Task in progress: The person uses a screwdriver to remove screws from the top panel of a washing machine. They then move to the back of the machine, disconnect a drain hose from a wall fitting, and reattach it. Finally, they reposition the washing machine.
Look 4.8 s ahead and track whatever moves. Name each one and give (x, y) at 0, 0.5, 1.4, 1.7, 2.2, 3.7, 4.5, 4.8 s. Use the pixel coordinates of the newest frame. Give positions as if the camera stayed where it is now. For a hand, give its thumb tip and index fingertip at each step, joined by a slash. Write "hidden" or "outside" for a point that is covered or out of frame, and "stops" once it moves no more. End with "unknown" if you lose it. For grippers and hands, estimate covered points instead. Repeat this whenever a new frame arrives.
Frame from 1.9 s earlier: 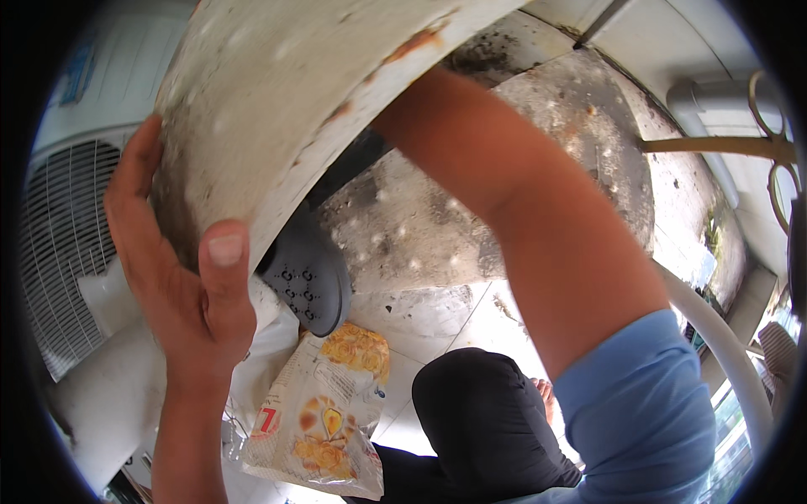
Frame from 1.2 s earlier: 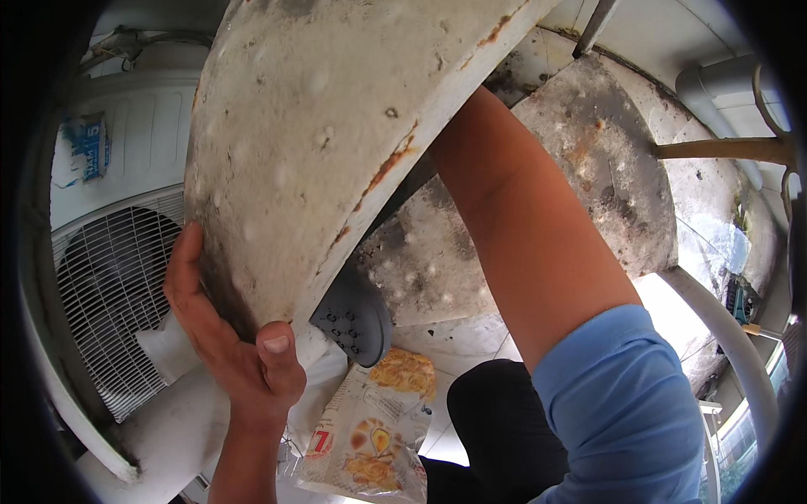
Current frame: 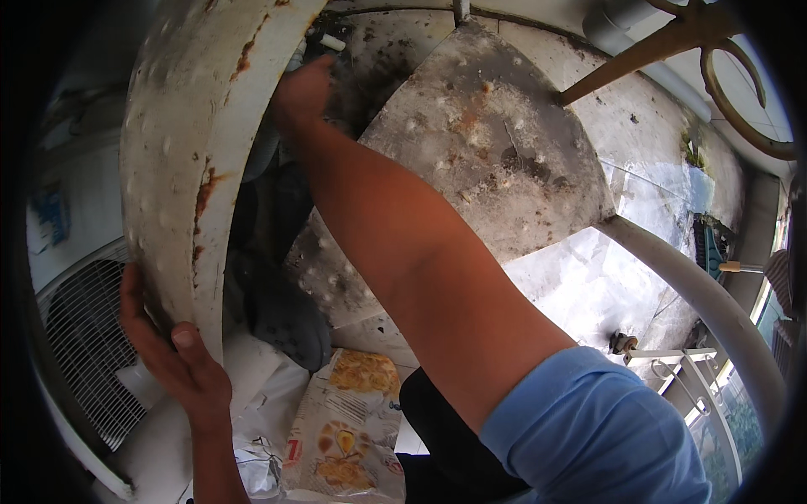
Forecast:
gray corrugated drain hose: (262, 149) (261, 117) hidden hidden hidden (298, 100) (307, 91) (328, 85)
chrome elbow drain fitting: (322, 44) (297, 68) hidden hidden hidden (328, 65) (347, 61) (360, 43)
left hand: (175, 328)/(128, 270) (174, 314)/(129, 266) (177, 307)/(129, 268) (168, 316)/(128, 269) unknown
right hand: (275, 71)/(310, 67) (250, 121)/(276, 111) (236, 166)/(256, 150) (231, 196)/(244, 178) (236, 201)/(250, 182) (278, 117)/(283, 119) (292, 100)/(292, 108) (304, 88)/(306, 106)

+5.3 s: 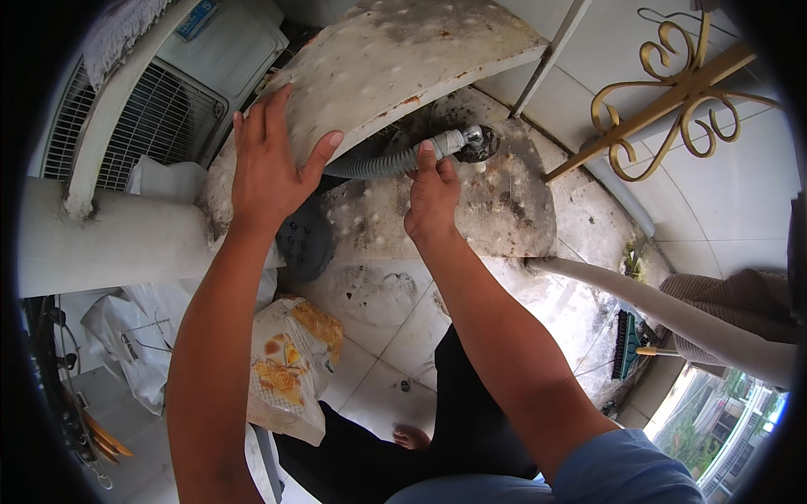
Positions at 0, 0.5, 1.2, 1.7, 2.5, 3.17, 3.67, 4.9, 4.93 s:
gray corrugated drain hose: (397, 163) (417, 194) (391, 225) (397, 234) (400, 241) (416, 236) (379, 223) (354, 240) (354, 240)
chrome elbow drain fitting: (477, 141) (457, 185) (423, 196) (424, 216) (425, 226) (435, 226) (417, 193) (430, 236) (430, 236)
strip of whitish tape: hidden hidden hidden hidden hidden hidden (396, 201) (407, 245) (407, 244)
left hand: (339, 139)/(287, 89) (389, 213)/(397, 179) (401, 241)/(383, 231) (406, 250)/(392, 243) (409, 250)/(399, 241) (416, 251)/(404, 239) (390, 222)/(383, 225) (407, 257)/(412, 248) (406, 255)/(411, 247)
right hand: (427, 144)/(418, 151) (409, 187)/(401, 194) (441, 215)/(422, 183) (428, 228)/(402, 200) (430, 233)/(406, 212) (449, 223)/(426, 197) (415, 236)/(410, 234) (425, 240)/(425, 220) (424, 241)/(424, 220)

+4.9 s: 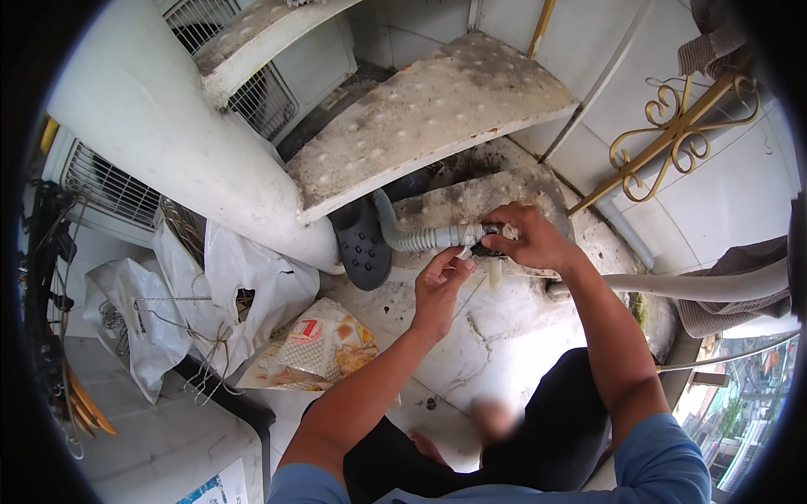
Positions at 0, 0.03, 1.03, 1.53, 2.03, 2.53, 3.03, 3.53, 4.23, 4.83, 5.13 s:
gray corrugated drain hose: (422, 239) (422, 239) (425, 263) (405, 238) (432, 233) (441, 257) (450, 243) (445, 222) (450, 210) (451, 230) (459, 224)
chrome elbow drain fitting: (490, 241) (490, 240) (507, 262) (501, 258) (514, 239) (500, 255) (494, 242) (482, 231) (507, 224) (496, 232) (495, 230)
strip of whitish tape: (467, 249) (466, 249) (477, 292) (465, 232) (476, 254) (480, 237) (471, 233) (452, 197) (466, 246) (471, 226) (467, 199)
left hand: (467, 258)/(468, 254) (466, 257)/(467, 254) (474, 295)/(466, 302) (472, 248)/(467, 249) (460, 279)/(460, 270) (481, 231)/(469, 250) (485, 229)/(481, 240) (435, 164)/(436, 178) (437, 254)/(434, 269) (483, 222)/(476, 230) (461, 176)/(459, 184)
right hand: (486, 243)/(486, 227) (486, 243)/(485, 227) (501, 268)/(497, 250) (499, 264)/(494, 247) (511, 244)/(506, 228) (502, 263)/(493, 246) (493, 249)/(486, 232) (485, 233)/(485, 222) (507, 229)/(504, 217) (501, 240)/(494, 222) (498, 237)/(494, 221)

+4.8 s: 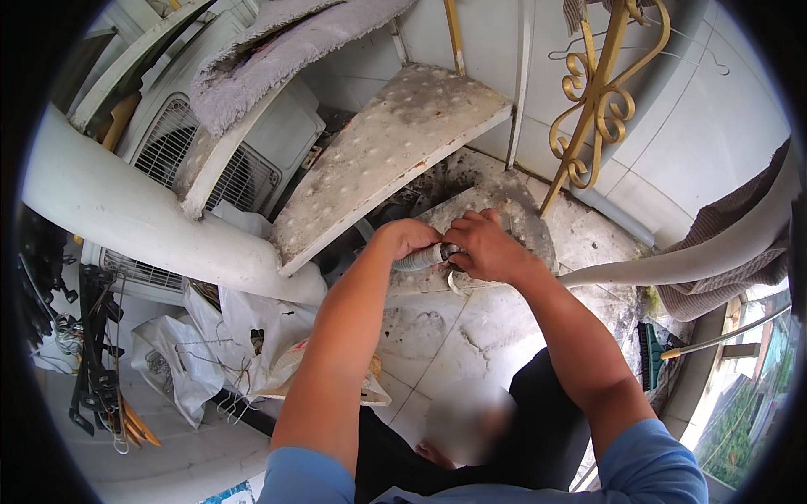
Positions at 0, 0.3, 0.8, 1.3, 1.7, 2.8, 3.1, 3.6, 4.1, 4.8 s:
gray corrugated drain hose: (416, 260) (424, 252) (424, 222) (437, 244) (429, 222) (411, 202) (410, 198) (438, 220) (385, 231) (367, 248)
chrome elbow drain fitting: (451, 255) (459, 251) (487, 234) (469, 244) (448, 217) (459, 176) (475, 195) (504, 231) (523, 256) (510, 258)
strip of whitish tape: (438, 252) (432, 227) (386, 300) (455, 337) stops
thin black tape strand: hidden hidden hidden hidden hidden hidden hidden (474, 225) (496, 249) (490, 250)
left hand: (450, 245)/(445, 254) (424, 207)/(425, 215) (393, 317)/(400, 317) (448, 252)/(437, 230) (435, 234)/(418, 228) (411, 218)/(396, 191) (407, 217)/(395, 190) (437, 239)/(438, 216) (450, 264)/(448, 216) (476, 266)/(470, 253)
right hand: (459, 261)/(448, 246) (462, 257)/(457, 243) (483, 238)/(485, 228) (470, 247)/(467, 234) (451, 230)/(451, 215) (472, 180)/(467, 173) (488, 189)/(488, 184) (510, 236)/(515, 232) (526, 263)/(531, 249) (515, 267)/(512, 257)

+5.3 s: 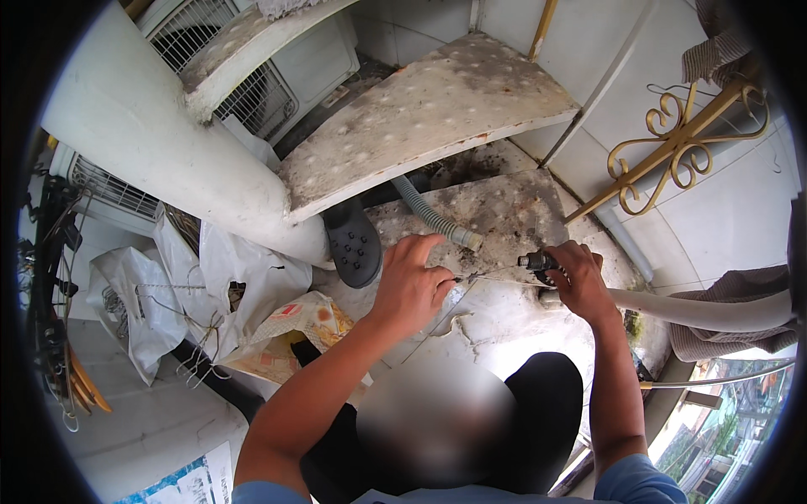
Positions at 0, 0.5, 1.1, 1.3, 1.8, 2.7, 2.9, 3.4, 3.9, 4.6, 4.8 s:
gray corrugated drain hose: (431, 218) (431, 218) (431, 218) (431, 218) (431, 218) (459, 228) (450, 218) (458, 177) (486, 146) (486, 141) (502, 141)
chrome elbow drain fitting: (542, 265) (569, 244) (563, 230) (549, 228) (530, 236) (540, 225) (537, 229) (526, 226) (539, 220) (544, 215) (544, 215)
thin black tape strand: (485, 273) (446, 303) (401, 336) stops
left hand: (449, 288)/(448, 281) (415, 318)/(414, 302) (432, 289)/(430, 264) (476, 263)/(472, 243) (510, 251)/(504, 241) (431, 250)/(443, 228) (418, 237)/(441, 218) (440, 190)/(443, 165) (446, 235)/(455, 215) (390, 122)/(361, 97) (390, 124)/(367, 98)
right hand: (553, 275)/(549, 251) (566, 258)/(566, 226) (564, 243)/(569, 218) (550, 243)/(555, 221) (532, 248)/(535, 225) (551, 238)/(551, 228) (546, 239)/(546, 231) (533, 241)/(541, 228) (543, 233)/(547, 224) (478, 168)/(480, 166) (449, 133)/(455, 124)

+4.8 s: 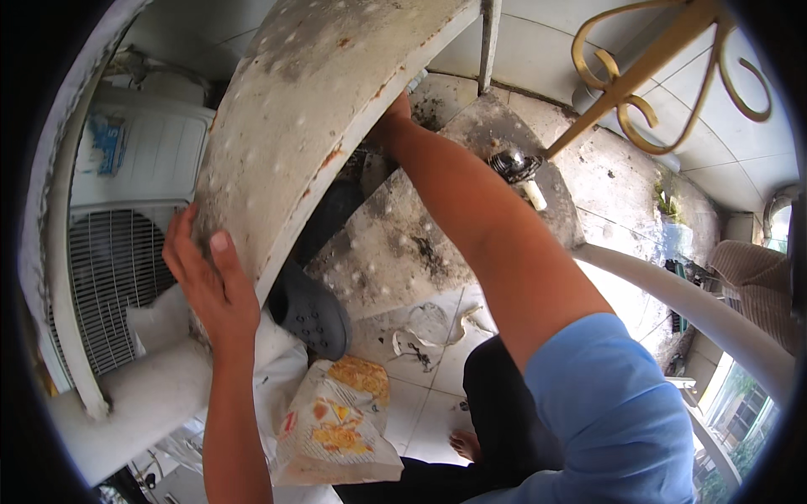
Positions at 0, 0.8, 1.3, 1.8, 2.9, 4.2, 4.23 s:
chrome elbow drain fitting: (513, 168) (513, 168) (513, 168) (513, 168) (446, 172) (399, 135) (394, 134)
left hand: (218, 237)/(190, 210) (197, 250)/(183, 221) (201, 244)/(185, 218) (214, 226)/(181, 209) (245, 218)/(196, 207) (243, 212)/(195, 201) (240, 212)/(194, 202)
right hand: (352, 109)/(354, 93) (315, 106)/(324, 89) (295, 123)/(305, 105) (355, 172)/(358, 155) (480, 178)/(454, 150) (416, 120)/(407, 103) (410, 124)/(404, 109)

